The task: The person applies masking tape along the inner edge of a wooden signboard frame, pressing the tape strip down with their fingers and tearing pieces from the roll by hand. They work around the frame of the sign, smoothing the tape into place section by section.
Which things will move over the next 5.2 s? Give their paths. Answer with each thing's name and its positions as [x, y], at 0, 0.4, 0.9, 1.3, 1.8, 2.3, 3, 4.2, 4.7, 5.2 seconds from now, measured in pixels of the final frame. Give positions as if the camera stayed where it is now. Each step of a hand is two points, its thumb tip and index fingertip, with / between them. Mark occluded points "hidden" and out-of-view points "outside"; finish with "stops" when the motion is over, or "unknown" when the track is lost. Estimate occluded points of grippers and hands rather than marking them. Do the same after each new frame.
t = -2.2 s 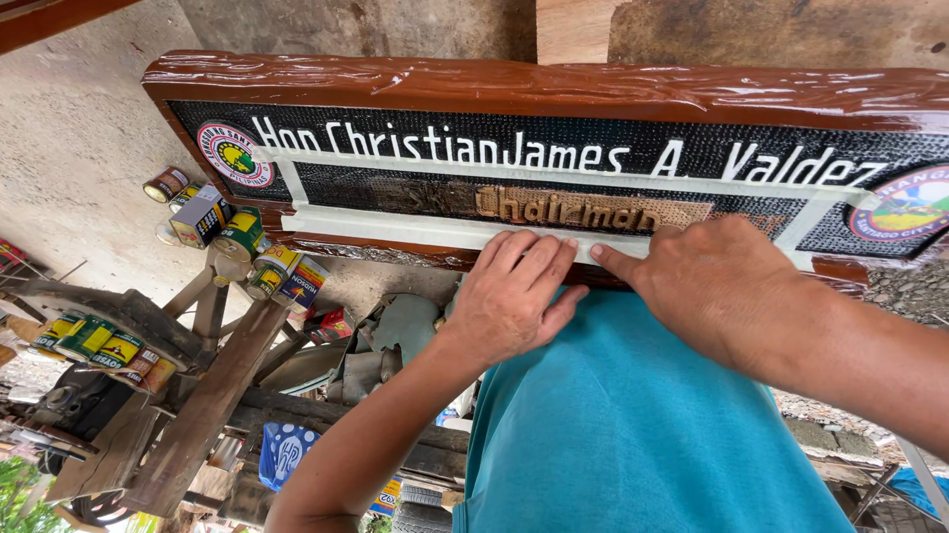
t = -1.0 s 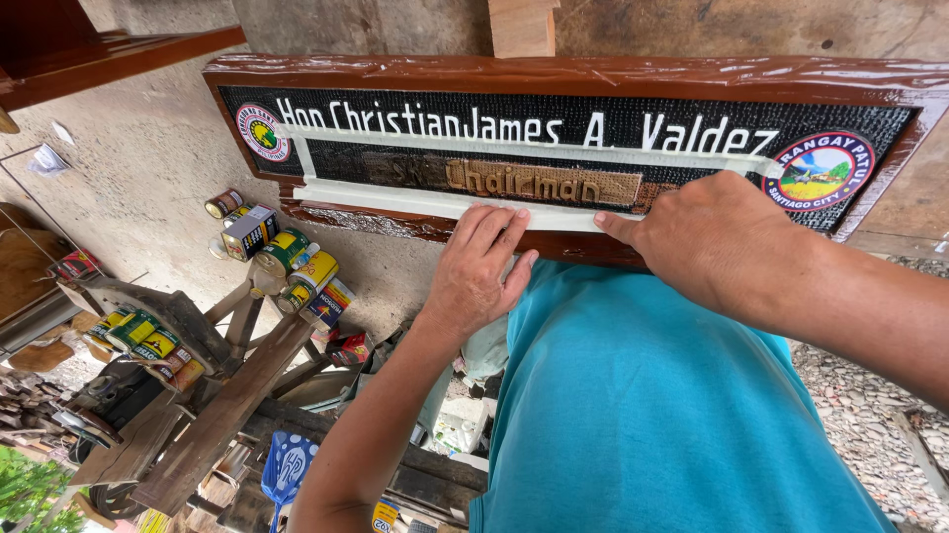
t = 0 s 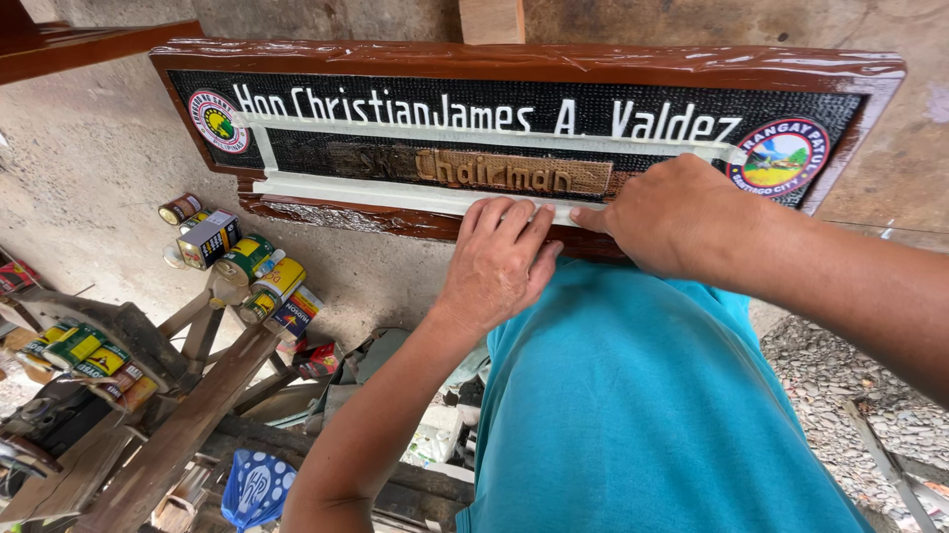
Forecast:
roll of masking tape: hidden hidden hidden hidden hidden hidden [779, 231] outside outside outside
long strip of masking tape: [442, 203] [435, 192] [455, 193] [438, 201] [446, 204] [456, 203] [447, 197] [471, 192] stops
left hand: [556, 249]/[547, 209] [568, 239]/[564, 197] [562, 234]/[562, 187] [551, 244]/[544, 204] [591, 249]/[594, 210] [584, 248]/[587, 209] [669, 250]/[675, 205] [799, 257]/[837, 218] [557, 162]/[537, 150] [336, 141]/[337, 127]
right hand: [624, 229]/[579, 216] [621, 216]/[599, 206] [718, 219]/[638, 194] [666, 227]/[605, 214] [702, 219]/[631, 209] [746, 242]/[672, 211] [716, 196]/[724, 196] [925, 181]/[944, 174] outside outside

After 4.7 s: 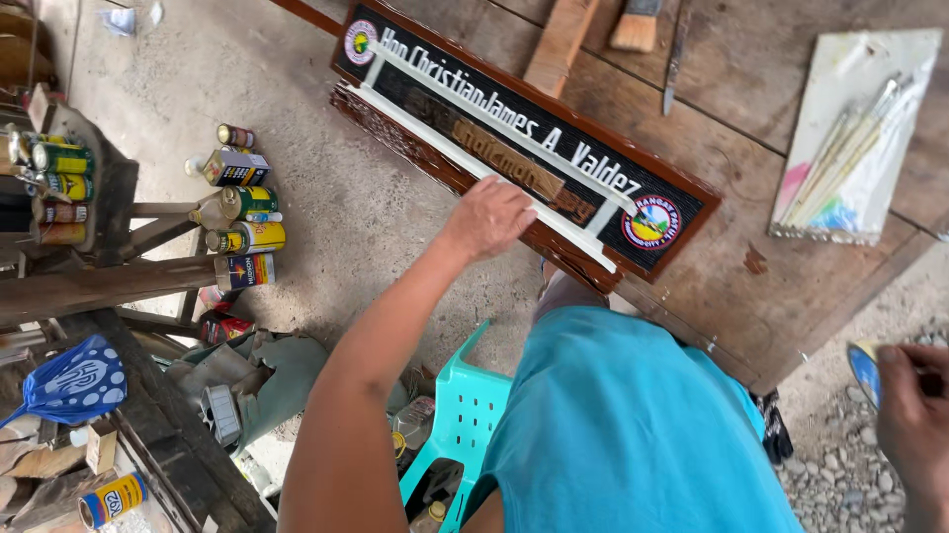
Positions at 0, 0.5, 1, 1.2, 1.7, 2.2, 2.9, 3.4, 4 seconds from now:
roll of masking tape: [875, 376] [837, 433] [780, 442] [757, 426] [845, 430] [883, 421] [761, 382] [763, 304] [761, 310]
left hand: [537, 213]/[529, 205] [409, 117]/[412, 120] [524, 234]/[530, 200] [573, 268]/[578, 239] [587, 273]/[587, 237] [496, 193]/[498, 157] [586, 249]/[563, 236] [747, 345]/[749, 300] [784, 352]/[758, 348]
right hand: [887, 348]/[885, 355] [854, 380]/[854, 387] [813, 422]/[812, 429] [791, 414]/[795, 423] [873, 401]/[868, 405] [894, 381]/[881, 394] [798, 372]/[803, 389] [787, 296]/[795, 307] [793, 295]/[805, 299]

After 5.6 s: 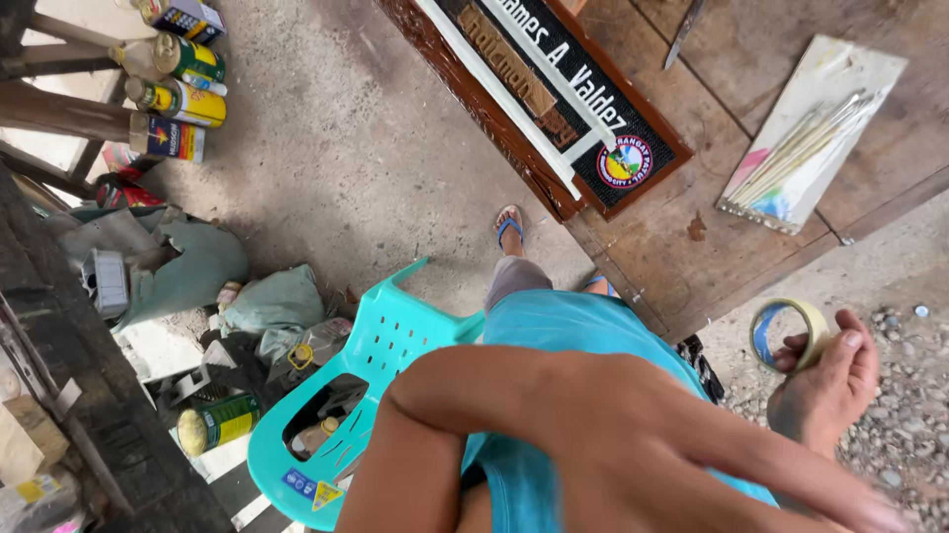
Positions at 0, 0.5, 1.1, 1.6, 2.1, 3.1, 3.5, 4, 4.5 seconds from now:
roll of masking tape: [787, 335] [796, 329] [612, 240] [471, 170] [452, 183] [465, 200] [461, 204] [461, 211] [447, 187]
left hand: [798, 493]/[844, 480] [519, 331]/[507, 328] [452, 234]/[451, 216] [404, 168]/[409, 147] [416, 188]/[421, 174] [431, 207]/[432, 190] [425, 206]/[428, 194] [431, 207]/[439, 198] [392, 148]/[410, 142]
right hand: [857, 337]/[838, 318] [792, 320]/[807, 310] [583, 267]/[615, 231] [457, 197]/[474, 175] [434, 216]/[450, 194] [436, 227]/[449, 211] [433, 227]/[447, 209] [427, 227]/[448, 213] [424, 204]/[443, 199]

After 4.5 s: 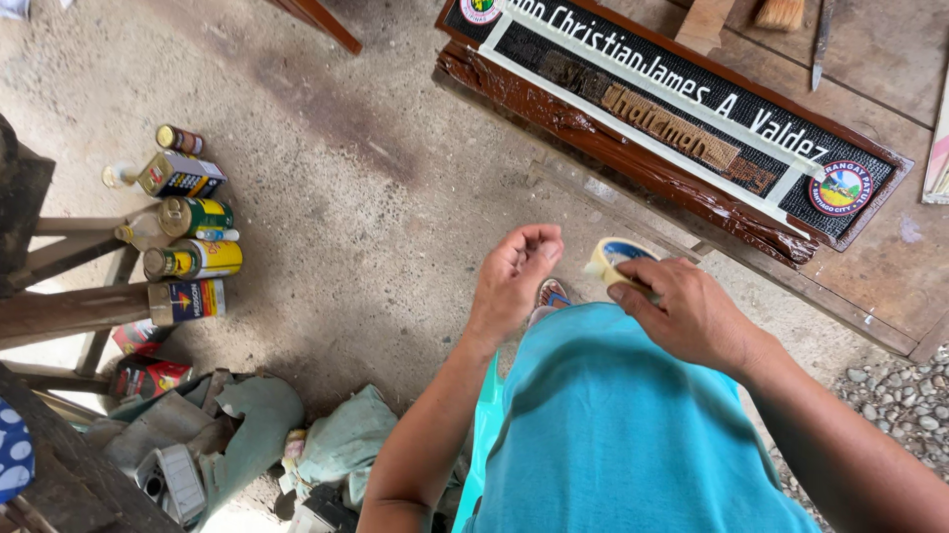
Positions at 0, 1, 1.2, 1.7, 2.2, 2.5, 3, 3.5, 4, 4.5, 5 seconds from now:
roll of masking tape: [626, 268] [545, 3] outside [539, 0] outside outside outside outside outside stops
short strip of masking tape: hidden [510, 73] [503, 70] [514, 84] [508, 76] outside outside outside [482, 57] [494, 41] [499, 79]
left hand: [558, 246]/[561, 234] [495, 88]/[495, 85] [483, 82]/[482, 78] [494, 102]/[495, 104] [485, 108]/[487, 108] [462, 52]/[404, 21] outside outside [482, 60]/[482, 61] [497, 49]/[492, 44] [483, 106]/[475, 108]
right hand: [612, 294]/[618, 281] [536, 55]/[558, 48] [524, 43]/[541, 37] [531, 54]/[547, 46] [533, 35]/[555, 28] outside outside outside [616, 29]/outside [501, 23]/[510, 20] [500, 42]/[515, 42]

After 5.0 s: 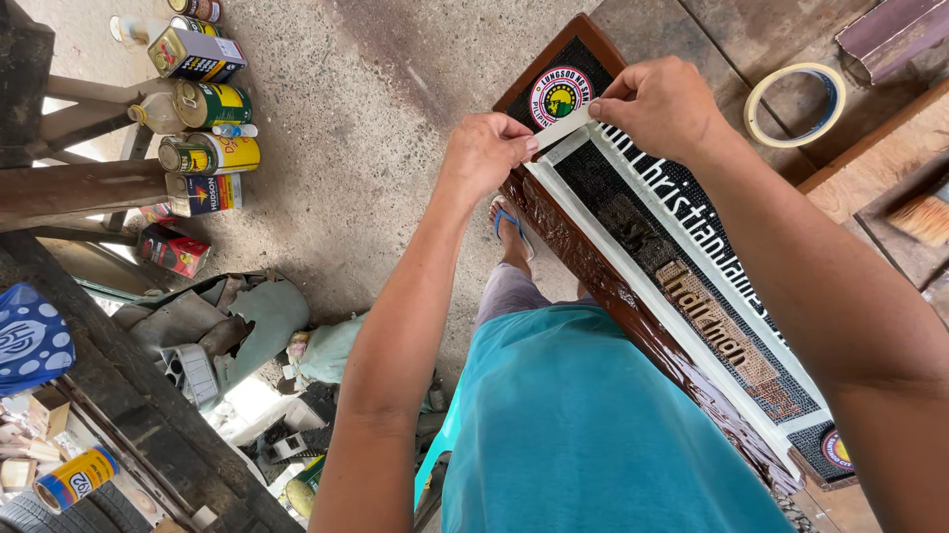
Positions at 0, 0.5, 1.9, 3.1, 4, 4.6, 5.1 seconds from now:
left hand: [537, 145]/[528, 138] [530, 161]/[509, 141] [527, 166]/[515, 147] [566, 148]/[516, 121] [579, 133]/[547, 100] [582, 130]/[547, 104] [552, 138]/[594, 120]
right hand: [574, 102]/[594, 97] [564, 107]/[583, 101] [560, 107]/[584, 113] [556, 102]/[581, 108] [561, 105]/[583, 106] [562, 104]/[598, 93] [707, 208]/[711, 230]

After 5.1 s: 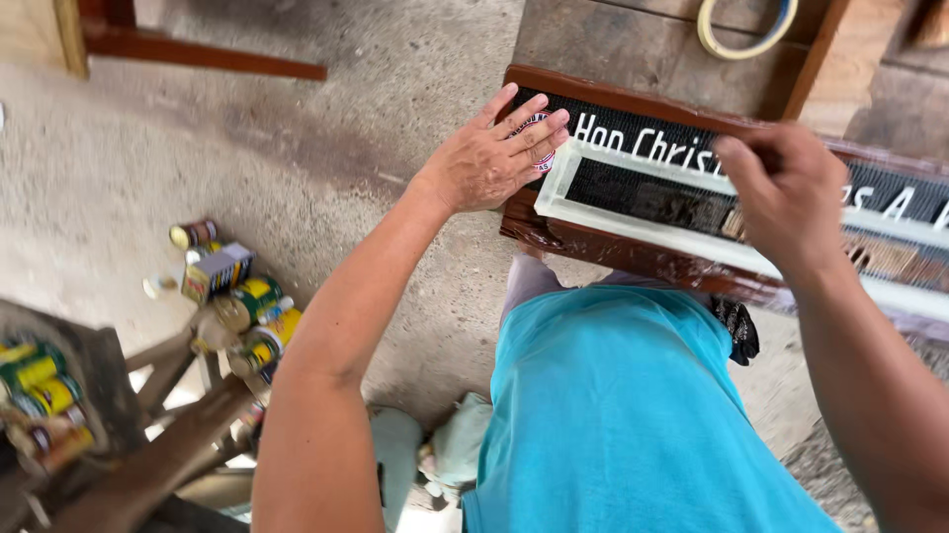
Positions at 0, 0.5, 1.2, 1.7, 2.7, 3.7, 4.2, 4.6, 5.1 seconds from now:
left hand: [539, 168]/[566, 132] [510, 196]/[560, 179] [513, 184]/[541, 183] [523, 162]/[542, 171] [539, 172]/[535, 146] [547, 126]/[541, 106] [544, 126]/[560, 105] [509, 158]/[549, 130] [499, 155]/[540, 128]
right hand: [722, 142]/[739, 156] [737, 351]/[728, 361] [723, 365]/[717, 371] [715, 380]/[707, 383] [709, 383]/[701, 389] [706, 382]/[698, 387] [702, 383]/[692, 389] [715, 383]/[704, 389] [710, 390]/[701, 390]

